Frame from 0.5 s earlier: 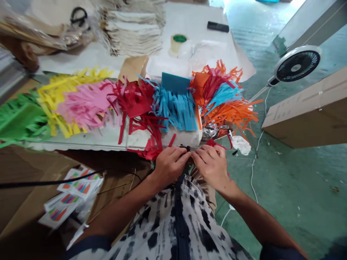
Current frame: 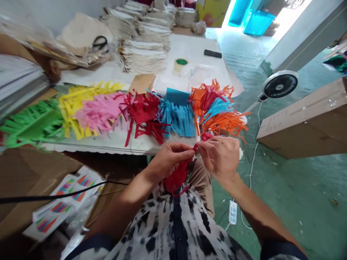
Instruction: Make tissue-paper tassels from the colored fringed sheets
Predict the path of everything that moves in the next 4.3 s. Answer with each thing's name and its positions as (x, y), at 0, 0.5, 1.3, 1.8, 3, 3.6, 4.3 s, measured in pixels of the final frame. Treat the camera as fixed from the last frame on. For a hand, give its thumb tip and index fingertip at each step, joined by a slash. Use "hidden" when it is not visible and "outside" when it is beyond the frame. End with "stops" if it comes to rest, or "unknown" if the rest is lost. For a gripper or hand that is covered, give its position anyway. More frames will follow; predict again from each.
red tissue-paper tassel: (179, 173) (176, 152) (169, 147) (169, 159) (141, 119) (141, 132) (164, 150)
left hand: (196, 152)/(196, 152) (185, 130)/(182, 133) (183, 131)/(181, 138) (186, 136)/(184, 127) (155, 120)/(157, 124) (155, 121)/(159, 123) (182, 146)/(186, 146)
right hand: (201, 147)/(198, 145) (192, 131)/(192, 136) (190, 128)/(184, 130) (189, 130)/(186, 131) (179, 92)/(178, 91) (165, 100)/(168, 103) (189, 145)/(186, 147)

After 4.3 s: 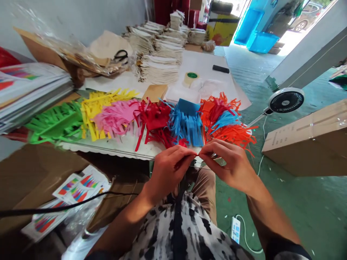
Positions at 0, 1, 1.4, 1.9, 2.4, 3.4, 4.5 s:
red tissue-paper tassel: (183, 160) (186, 159) (200, 158) (196, 151) (221, 108) (218, 110) (218, 110)
pink tissue-paper tassel sheet: hidden hidden hidden hidden hidden (119, 112) (192, 60)
stack of pink fringed sheets: (118, 117) (118, 117) (118, 117) (118, 117) (118, 115) (127, 124) (142, 122)
left hand: (195, 156)/(198, 157) (199, 157)/(195, 157) (204, 161)/(202, 162) (199, 155)/(195, 159) (128, 123)/(123, 116) (114, 112)/(110, 107) (133, 112)/(131, 105)
right hand: (202, 156)/(199, 158) (199, 162)/(198, 154) (205, 158)/(206, 163) (216, 135)/(214, 138) (208, 124)/(205, 118) (124, 99)/(123, 102) (228, 29)/(219, 26)

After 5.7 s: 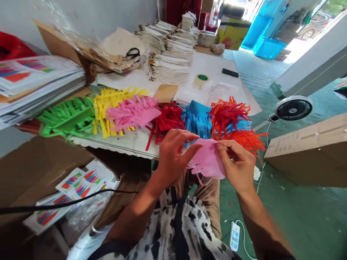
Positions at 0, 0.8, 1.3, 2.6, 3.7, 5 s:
pink tissue-paper tassel sheet: (206, 157) (214, 171) (221, 171) (206, 159) (204, 156) (210, 161)
left hand: (197, 142)/(195, 139) (220, 159)/(216, 159) (225, 159)/(217, 159) (198, 169)/(204, 165) (198, 151)/(199, 146) (207, 174)/(211, 164)
right hand: (217, 146)/(214, 146) (223, 163)/(218, 158) (240, 170)/(230, 167) (213, 175)/(207, 165) (213, 156)/(215, 161) (212, 173)/(212, 163)

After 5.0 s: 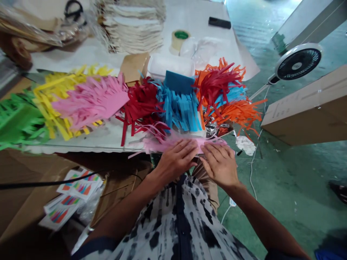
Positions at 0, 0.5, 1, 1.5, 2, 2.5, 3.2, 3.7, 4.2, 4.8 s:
pink tissue-paper tassel sheet: (198, 145) (194, 145) (192, 145) (193, 145) (193, 146) (195, 149) (192, 151) (191, 150) (192, 149) (195, 150)
left hand: (195, 161)/(198, 149) (182, 150)/(182, 150) (180, 142)/(175, 146) (187, 146)/(192, 145) (180, 154)/(189, 150) (188, 155)/(193, 150) (180, 156)/(183, 155) (179, 147)/(176, 149) (185, 151)/(192, 150) (188, 154)/(191, 154)
right hand: (202, 157)/(201, 147) (207, 147)/(207, 148) (204, 140)/(209, 145) (203, 155)/(194, 148) (200, 158)/(196, 146) (202, 157)/(198, 151) (206, 156)/(202, 155) (203, 147)/(206, 150) (202, 153)/(196, 151) (204, 154)/(200, 153)

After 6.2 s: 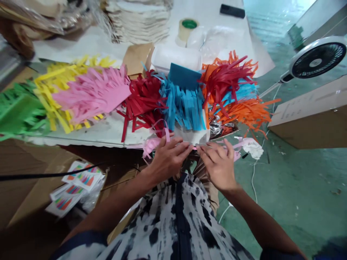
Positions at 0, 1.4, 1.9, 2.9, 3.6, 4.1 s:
pink tissue-paper tassel sheet: (195, 148) (189, 169) (163, 146) (152, 151) (164, 157) (167, 159)
left hand: (186, 154)/(195, 149) (208, 150)/(200, 153) (170, 122)/(167, 127) (156, 125)/(158, 129) (180, 143)/(179, 145) (184, 146)/(184, 148)
right hand: (205, 157)/(196, 150) (203, 139)/(197, 139) (184, 62)/(181, 64) (161, 86)/(164, 89) (184, 137)/(184, 140) (189, 138)/(188, 143)

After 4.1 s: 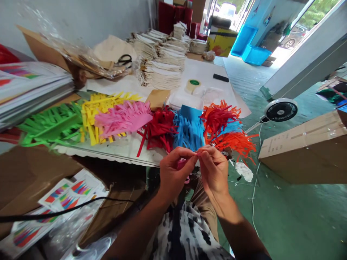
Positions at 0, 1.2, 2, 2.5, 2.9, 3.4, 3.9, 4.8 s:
pink tissue-paper tassel sheet: (184, 166) (186, 166) (188, 165) (190, 157) (198, 173) (207, 123) (206, 110) (206, 110)
left hand: (197, 156)/(197, 159) (200, 160)/(201, 161) (204, 160)/(202, 160) (210, 165)/(209, 163) (204, 166)/(201, 177) (186, 151)/(184, 157) (134, 131)/(136, 128) (132, 128)/(133, 128)
right hand: (202, 151)/(199, 156) (205, 158)/(203, 160) (209, 156)/(209, 156) (208, 161)/(207, 163) (214, 159)/(211, 158) (229, 110)/(223, 107) (176, 124)/(172, 121) (140, 123)/(143, 126)

